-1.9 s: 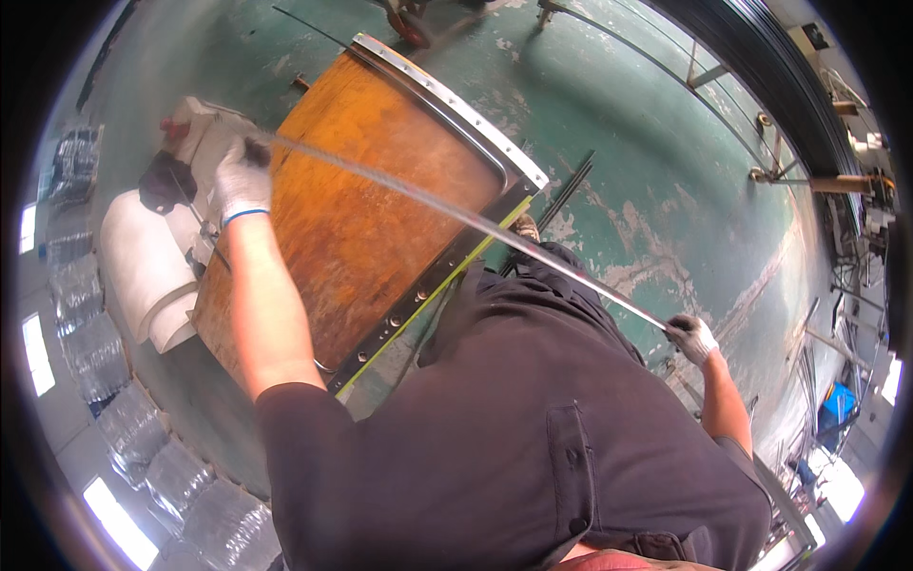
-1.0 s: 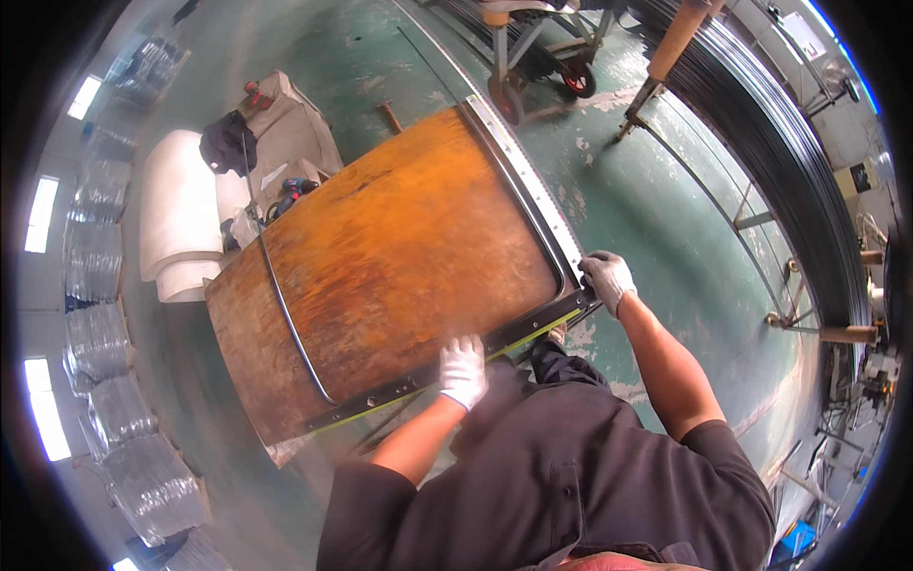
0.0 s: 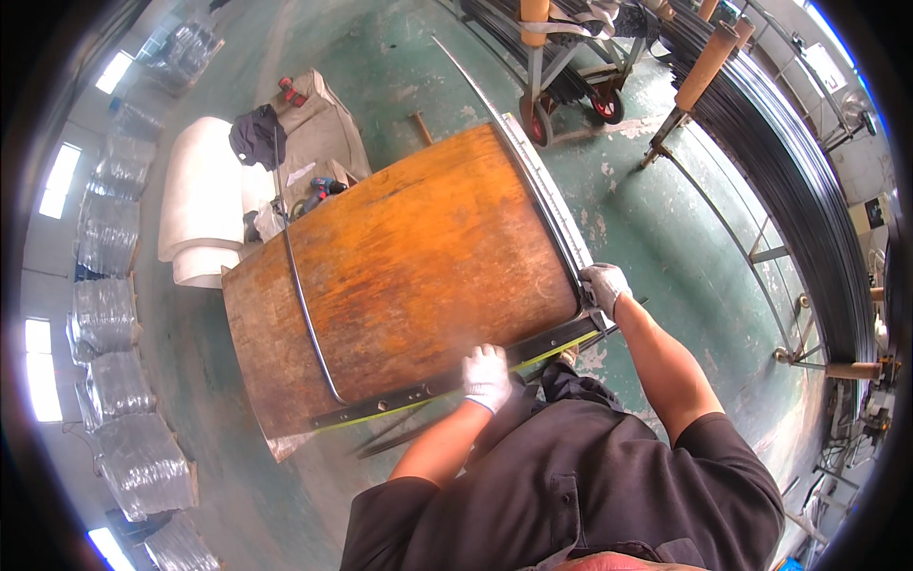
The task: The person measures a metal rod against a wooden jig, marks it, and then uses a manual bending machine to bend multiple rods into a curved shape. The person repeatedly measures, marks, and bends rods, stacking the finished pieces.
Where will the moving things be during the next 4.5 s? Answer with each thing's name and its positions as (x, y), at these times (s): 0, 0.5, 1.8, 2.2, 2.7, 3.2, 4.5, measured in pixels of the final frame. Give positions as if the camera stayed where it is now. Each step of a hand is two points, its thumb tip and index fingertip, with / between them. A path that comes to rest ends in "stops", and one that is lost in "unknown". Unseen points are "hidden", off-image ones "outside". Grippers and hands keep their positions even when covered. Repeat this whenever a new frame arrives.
green tape measure: (531, 171) (533, 173) (562, 240) (560, 262) (559, 265) (554, 252) (324, 316)
left hand: (498, 370)/(495, 355) (499, 371)/(496, 354) (494, 371)/(491, 355) (493, 376)/(487, 352) (490, 372)/(488, 354) (504, 371)/(490, 349) (384, 435)/(393, 440)
right hand: (582, 272)/(581, 276) (584, 276)/(582, 278) (598, 342)/(595, 348) (596, 357)/(596, 361) (596, 357)/(598, 361) (580, 348)/(578, 352) (399, 393)/(398, 376)

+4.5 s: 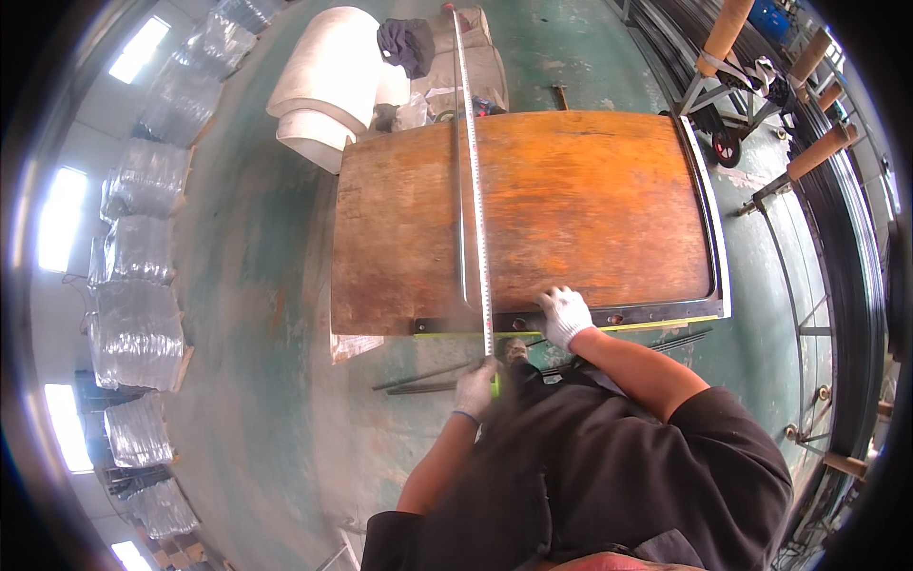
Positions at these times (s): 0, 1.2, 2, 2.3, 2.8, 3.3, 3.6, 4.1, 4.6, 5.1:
green tape measure: (478, 214) (465, 215) (462, 213) (460, 211) (458, 211) (461, 213) (460, 213) (458, 211) (459, 214) (464, 255)
left hand: (494, 360)/(498, 369) (473, 348)/(481, 357) (471, 343)/(478, 352) (468, 342)/(476, 351) (467, 342)/(475, 349) (469, 345)/(477, 354) (467, 343)/(476, 353) (465, 341)/(474, 350) (466, 345)/(475, 356) (469, 350)/(478, 362)
right hand: (534, 318)/(538, 300) (550, 331)/(550, 308) stops

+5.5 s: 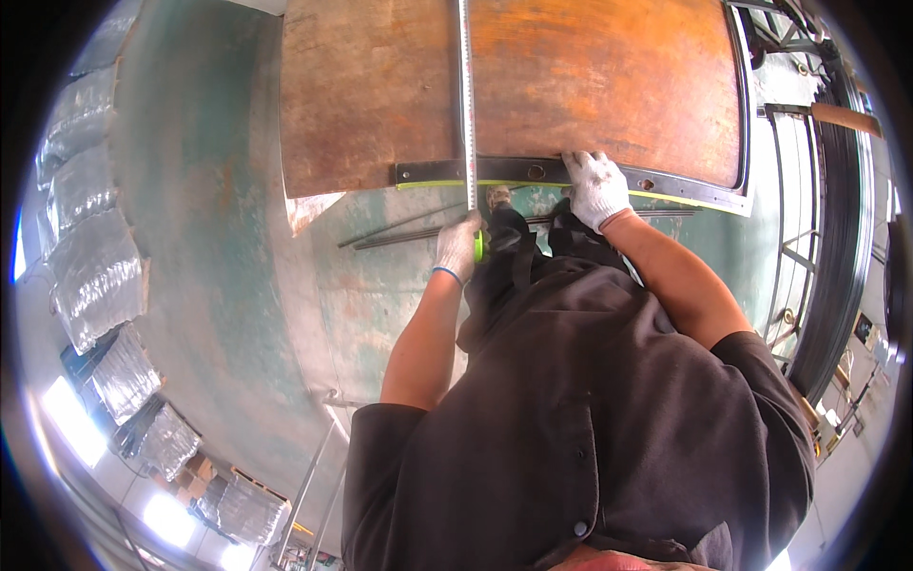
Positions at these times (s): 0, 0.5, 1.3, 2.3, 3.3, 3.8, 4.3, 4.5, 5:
green tape measure: (468, 103) (469, 114) (456, 33) hidden hidden hidden hidden hidden hidden
U-shaped bent metal rod: (622, 166) (622, 166) (622, 166) (626, 172) (736, 296) (792, 417) (760, 475) (740, 501) (697, 545)
left hand: (476, 211)/(485, 227) (477, 214)/(485, 228) (460, 175)/(472, 187) (404, 133)/(385, 141) (608, 98)/(604, 113) unknown
right hand: (570, 190)/(569, 153) (571, 191)/(569, 154) (571, 188)/(568, 163) (558, 166)/(567, 156) (706, 302)/(713, 294) (791, 408)/(792, 417) (758, 473)/(757, 476) (742, 501)/(741, 505) (697, 543)/(697, 545)

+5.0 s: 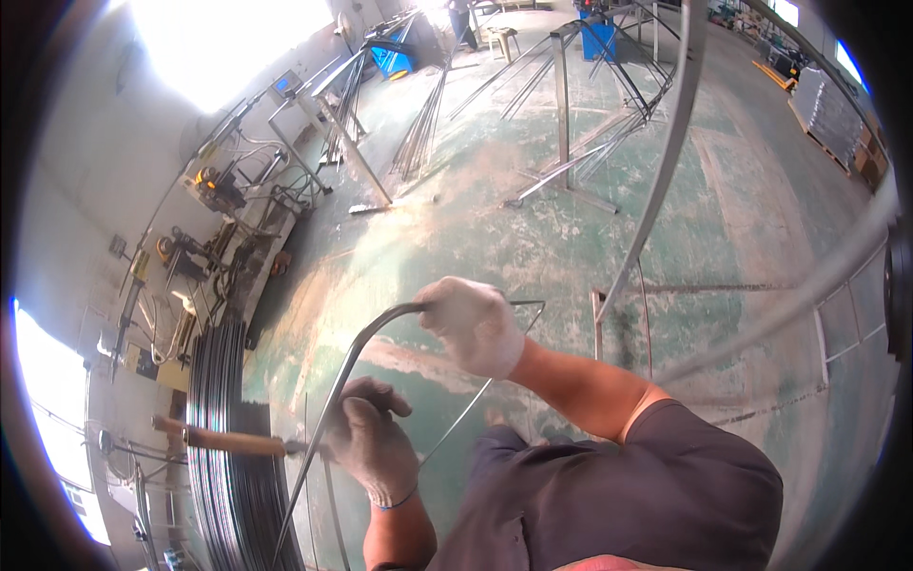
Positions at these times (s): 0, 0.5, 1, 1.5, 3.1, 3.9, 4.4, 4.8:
U-shaped bent metal rod: (421, 305) (497, 77) (560, 40) (584, 33) hidden hidden hidden hidden
left hand: (347, 405)/(372, 386) (424, 188)/(427, 194) (449, 140)/(451, 146) (478, 103)/(479, 107) (310, 231)/(314, 232) (239, 339)/(242, 341) (245, 345)/(249, 345) (241, 355)/(245, 356)
right hand: (426, 312)/(421, 304) (496, 82)/(502, 90) (561, 48)/(565, 51) (585, 39)/(592, 44) (400, 192)/(404, 191) (244, 347)/(232, 346) (246, 347)/(244, 348) (239, 345)/(238, 347)

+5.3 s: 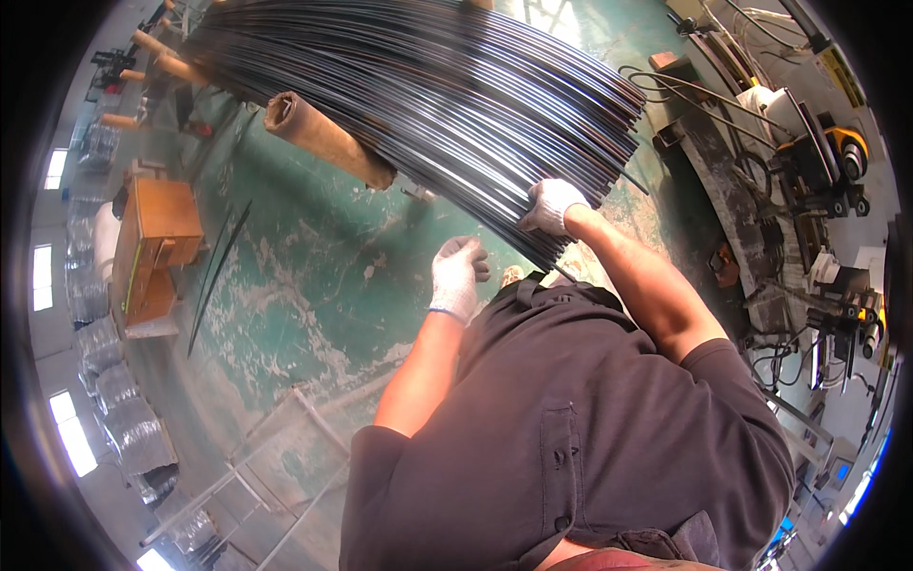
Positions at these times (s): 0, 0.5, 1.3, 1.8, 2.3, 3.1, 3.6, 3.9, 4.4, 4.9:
bundle of straight metal rods: hidden (432, 145) (586, 266) (707, 287) (788, 212) (823, 193) (819, 207) (825, 211) (830, 221) (834, 231)
left hand: (475, 240)/(477, 241) (474, 217)/(478, 220) (505, 161)/(508, 170) (684, 116)/(682, 112) (807, 64)/(804, 60) (742, 16)/(744, 25) (754, 61)/(753, 63) (752, 45)/(752, 48) (749, 50)/(750, 52) (742, 32)/(745, 40)
right hand: (519, 228)/(540, 206) (521, 200)/(532, 226) (691, 349)/(694, 357) (770, 401)/(774, 397) (809, 346)/(806, 339) (857, 292)/(848, 289) (850, 289)/(848, 288) (854, 292)/(849, 291) (850, 269)/(846, 269) (855, 293)/(849, 291)

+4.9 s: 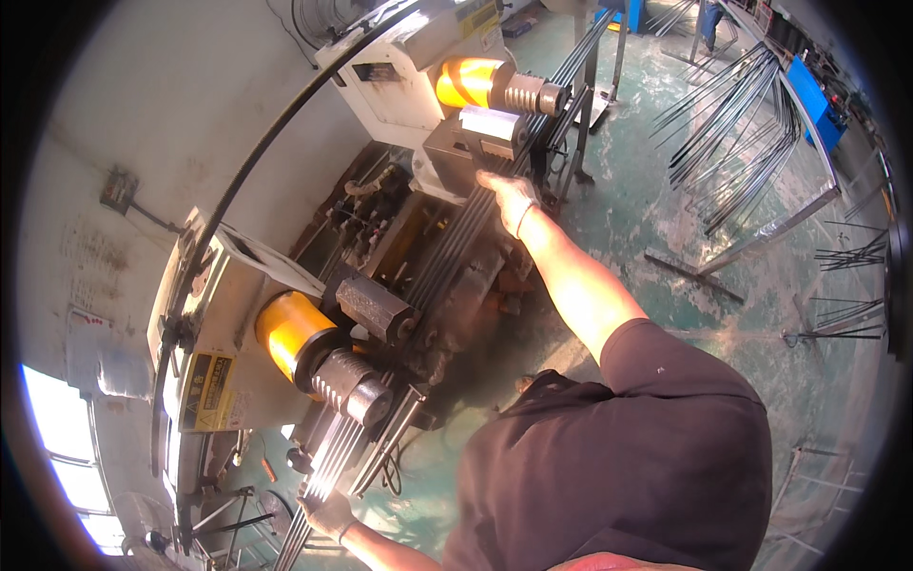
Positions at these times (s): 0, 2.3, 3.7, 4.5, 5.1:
bundle of straight metal rods: (435, 278) (464, 224) (540, 126) (555, 110) (444, 248)
left hand: (299, 494)/(301, 483) (471, 435)/(475, 439) (581, 223)/(581, 228) (601, 180)/(600, 188) (646, 276)/(642, 286)
right hand: (480, 174)/(478, 177) (626, 176)/(621, 183) (589, 29)/(587, 31) (597, 26)/(595, 30) (596, 120)/(598, 130)

